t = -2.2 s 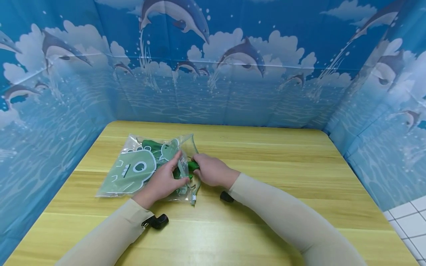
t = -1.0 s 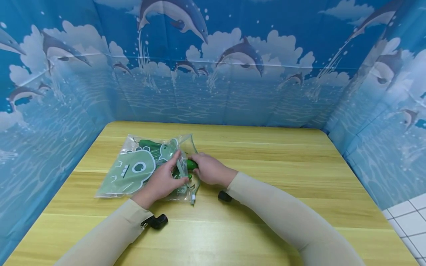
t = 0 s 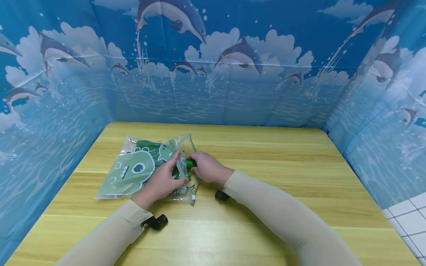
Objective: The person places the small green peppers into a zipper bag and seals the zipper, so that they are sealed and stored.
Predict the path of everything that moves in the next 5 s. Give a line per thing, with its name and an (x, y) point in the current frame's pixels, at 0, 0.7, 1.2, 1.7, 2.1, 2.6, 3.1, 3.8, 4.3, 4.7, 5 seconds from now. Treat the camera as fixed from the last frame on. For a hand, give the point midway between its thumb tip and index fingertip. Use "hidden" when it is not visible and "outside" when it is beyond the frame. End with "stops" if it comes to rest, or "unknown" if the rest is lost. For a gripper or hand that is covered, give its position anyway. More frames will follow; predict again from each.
right hand: (195, 163) (198, 165) (197, 164) (196, 164) (195, 163) (194, 163) (196, 162) (200, 159) (204, 158) (208, 155) (210, 155)

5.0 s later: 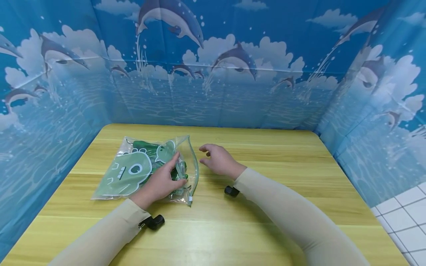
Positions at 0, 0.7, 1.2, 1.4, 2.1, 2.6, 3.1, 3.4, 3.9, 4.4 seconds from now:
left hand: (189, 165) (191, 166) (194, 167) (195, 169) (195, 169) (187, 168) (183, 171) (184, 174) (186, 182) (190, 188)
right hand: (206, 155) (208, 155) (212, 154) (214, 154) (222, 155) (225, 156) (228, 158) (230, 159) (232, 161) (232, 162)

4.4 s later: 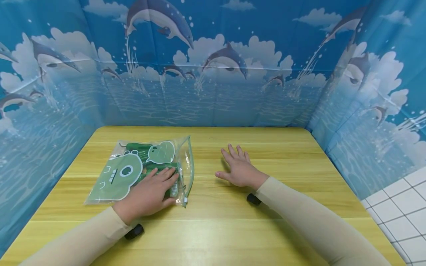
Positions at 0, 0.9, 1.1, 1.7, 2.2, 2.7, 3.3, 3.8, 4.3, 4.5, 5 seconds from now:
left hand: (184, 187) (191, 197) (193, 197) (193, 199) (192, 192) (193, 183) (192, 180) stops

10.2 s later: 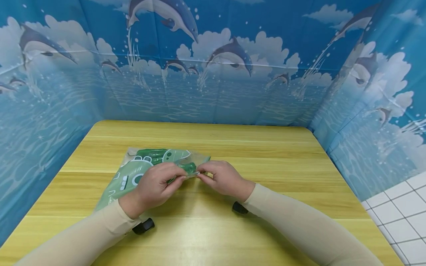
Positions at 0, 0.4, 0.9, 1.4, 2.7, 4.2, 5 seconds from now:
right hand: (203, 176) (204, 175) (205, 175) (206, 174) (209, 172) (212, 169) (213, 168)

